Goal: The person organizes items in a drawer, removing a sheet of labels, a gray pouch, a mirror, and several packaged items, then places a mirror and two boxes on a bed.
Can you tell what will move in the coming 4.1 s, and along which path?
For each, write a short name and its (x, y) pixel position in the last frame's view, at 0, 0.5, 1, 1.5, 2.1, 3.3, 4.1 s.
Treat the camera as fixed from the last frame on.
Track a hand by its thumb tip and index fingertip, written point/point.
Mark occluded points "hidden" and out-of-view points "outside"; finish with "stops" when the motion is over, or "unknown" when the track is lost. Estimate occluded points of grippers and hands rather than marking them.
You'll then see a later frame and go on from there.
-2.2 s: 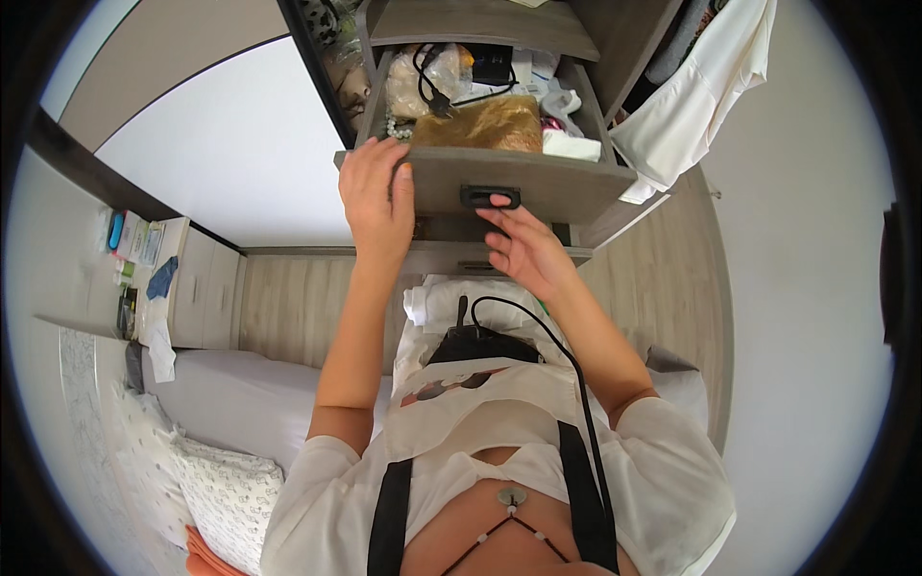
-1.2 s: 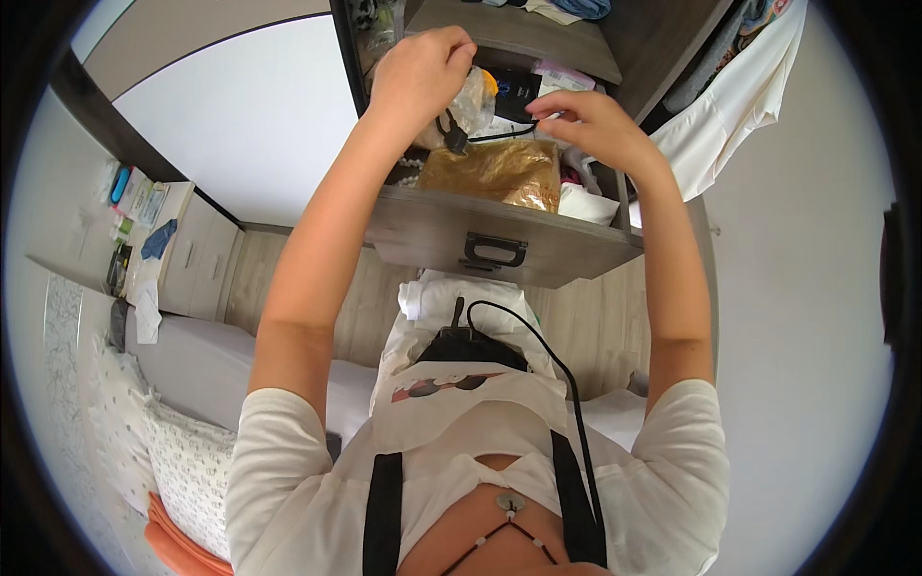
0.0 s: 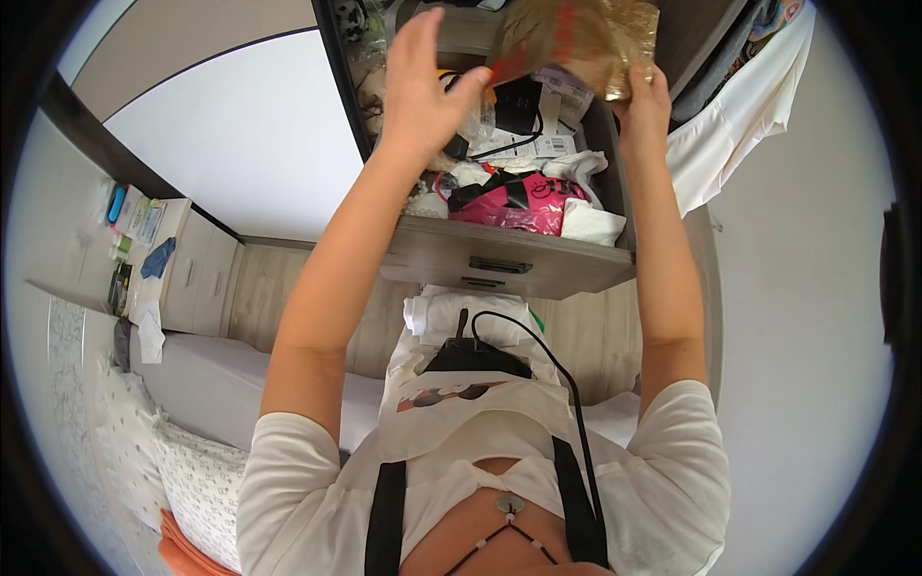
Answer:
gold plastic bag: (576, 40) (461, 56) (385, 37) (366, 53) (364, 51) (415, 58) (430, 110)
black box with blue butterfly: (517, 105) (517, 105) (517, 105) (517, 105) (517, 105) (521, 111) (523, 75)
black power cord: (497, 148) (497, 148) (451, 100) (498, 136) (495, 132) (560, 195) (560, 195)
left hand: (485, 78)/(441, 15) (407, 57)/(416, 28) (339, 52)/(338, 33) (315, 60)/(319, 46) (317, 68)/(326, 55) (362, 61)/(369, 53) (380, 87)/(363, 71)
right hand: (630, 65)/(628, 58) (590, 59)/(574, 41) (473, 177)/(442, 139) (591, 124)/(576, 105) (533, 167)/(513, 127) (538, 99)/(540, 116) (546, 82)/(554, 91)

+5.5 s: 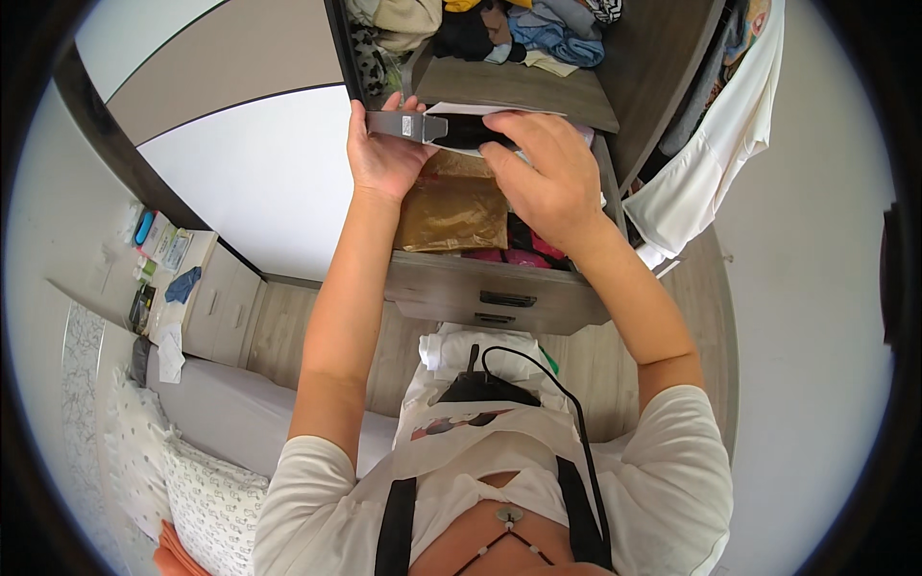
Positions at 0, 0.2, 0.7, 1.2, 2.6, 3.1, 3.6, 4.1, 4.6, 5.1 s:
black box with blue butterfly: (439, 130) (433, 132) (472, 115) (469, 120) (477, 123) (492, 117) (532, 161) (509, 180) (510, 185) (514, 189)
glossy black butterfly sachet: (468, 134) (465, 139) (531, 122) (579, 112) hidden hidden hidden hidden hidden hidden
left hand: (354, 103)/(402, 94) (347, 103)/(388, 96) (403, 92)/(413, 87) (400, 97)/(413, 99) (398, 98)/(415, 100) (413, 97)/(429, 98) (498, 140)/(486, 96) (478, 141)/(473, 117) (478, 137)/(477, 120) (485, 144)/(466, 100)
right hand: (506, 162)/(498, 148) (507, 171)/(499, 155) (549, 176)/(541, 144) (605, 122)/(607, 106) (572, 128)/(574, 91) (584, 124)/(571, 112) (600, 109)/(595, 97) (560, 123)/(557, 119) (570, 111)/(560, 104) (569, 120)/(561, 115)

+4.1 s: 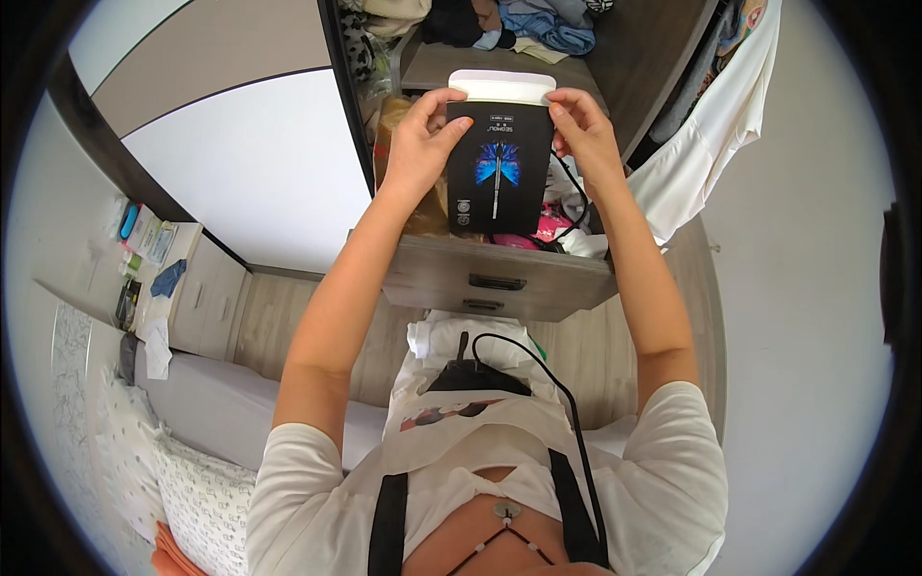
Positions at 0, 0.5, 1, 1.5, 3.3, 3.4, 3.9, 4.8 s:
black box with blue butterfly: (498, 164) (500, 169) (504, 173) (503, 174) (496, 184) (497, 183) (492, 188) (500, 100)
left hand: (467, 125)/(462, 101) (467, 121)/(467, 104) (474, 127)/(456, 84) (473, 126)/(465, 107) (469, 120)/(484, 119) (476, 128)/(486, 121) (473, 134)/(480, 129) (442, 101)/(432, 96)
right hand: (551, 108)/(548, 104) (561, 96)/(551, 88) (560, 105)/(552, 99) (565, 106)/(557, 97) (545, 123)/(533, 118) (543, 126)/(531, 120) (529, 144)/(521, 135) (528, 137)/(525, 138)

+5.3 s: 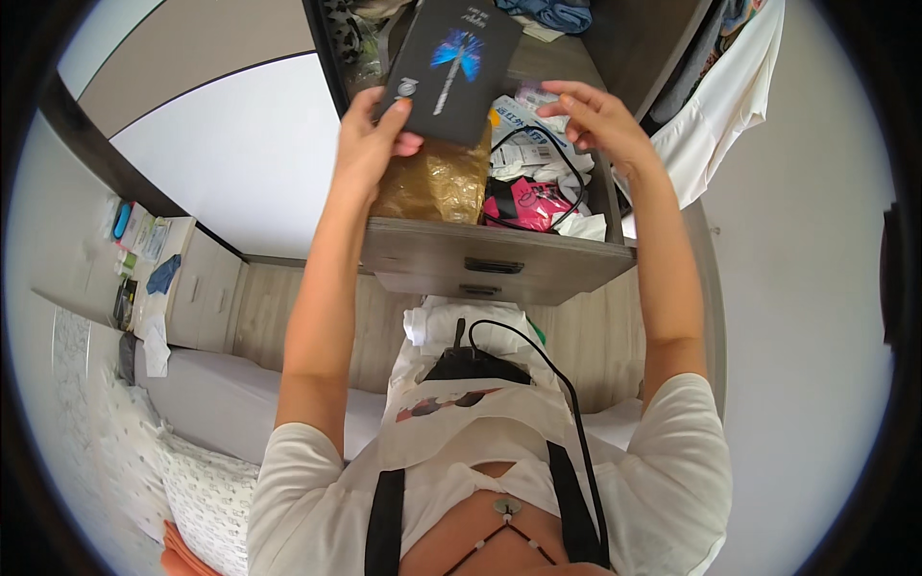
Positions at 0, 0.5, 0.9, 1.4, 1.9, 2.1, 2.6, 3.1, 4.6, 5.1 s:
gold plastic bag: (435, 176) (427, 165) (440, 156) (578, 103) (530, 144) (481, 162) (575, 101) (616, 156) (283, 485) (292, 535)
black box with blue butterfly: (452, 66) (351, 81) (363, 80) (357, 81) (360, 80) (375, 80) (362, 84) (393, 88) (283, 482) (251, 523)
clear bag with beige contents: hidden hidden hidden (522, 111) (499, 120) (488, 125) stops
left hand: (404, 102)/(400, 98) (311, 144)/(318, 149) (320, 145)/(323, 147) (316, 145)/(323, 148) (319, 144)/(324, 146) (322, 140)/(327, 144) (317, 145)/(324, 149) (342, 146)/(338, 148) (314, 510)/(314, 507) (286, 554)/(287, 549)
right hand: (560, 98)/(546, 92) (474, 152)/(481, 120) (487, 131)/(475, 92) (612, 119)/(605, 100) (577, 144)/(576, 115) (523, 170)/(502, 134) (638, 99)/(628, 70) (670, 166)/(670, 136) (309, 410)/(272, 401) (327, 443)/(313, 440)

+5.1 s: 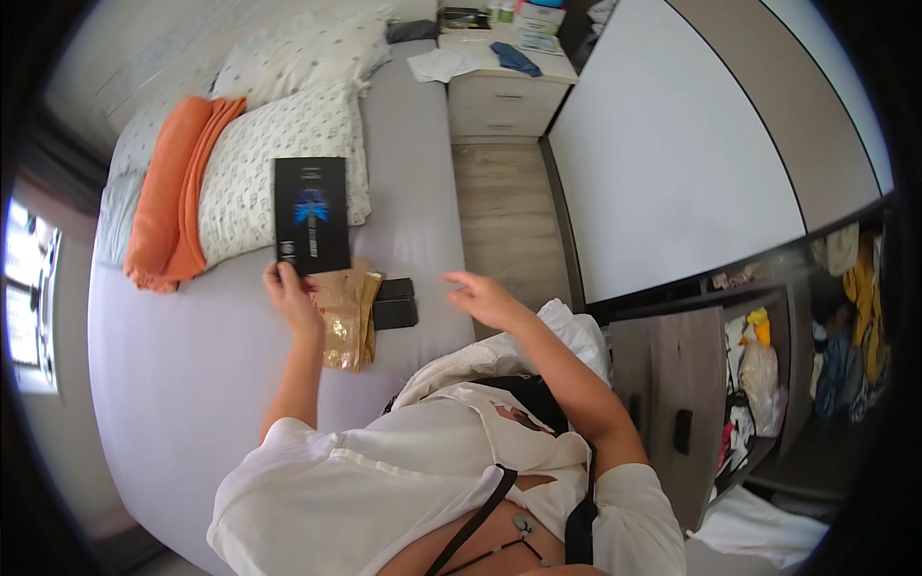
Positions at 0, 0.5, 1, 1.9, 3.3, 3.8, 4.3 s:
black box with blue butterfly: (311, 215) (620, 269) (700, 344) (776, 298) (764, 307) (750, 330) (747, 348)
clear bag with beige contents: (759, 382) (759, 382) (759, 382) (749, 367) (807, 398) stops
white and blue therapy patch packet: hidden hidden hidden hidden (744, 396) (765, 393) (781, 406)
left hand: (284, 264)/(288, 262) (548, 266)/(553, 264) (661, 324)/(665, 316) (756, 286)/(748, 281) (753, 289)/(746, 278) (746, 308)/(744, 292) (761, 327)/(767, 313)
right hand: (451, 299)/(443, 279) (622, 320)/(637, 297) (691, 388)/(715, 375) (742, 403)/(756, 379) (739, 421)/(749, 421) (768, 416)/(769, 413) (791, 441)/(786, 436)

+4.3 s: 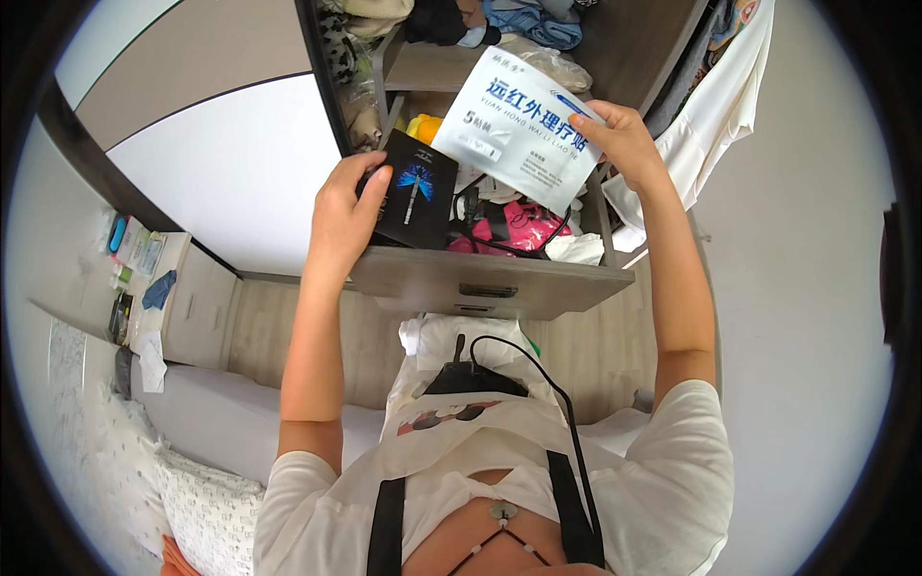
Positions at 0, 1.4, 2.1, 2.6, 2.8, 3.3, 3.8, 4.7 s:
white and blue therapy patch packet: (519, 130) (472, 197) (461, 200) (461, 205) (463, 203) (356, 252) (239, 369) (196, 414)
left hand: (388, 174)/(381, 153) (409, 235)/(398, 209) (399, 243)/(389, 221) (397, 246)/(390, 224) (397, 244)/(391, 224) (309, 295)/(303, 293) (236, 407)/(239, 409) (257, 446)/(243, 444)
right hand: (573, 118)/(566, 121) (513, 216)/(511, 199) (503, 215)/(502, 201) unknown

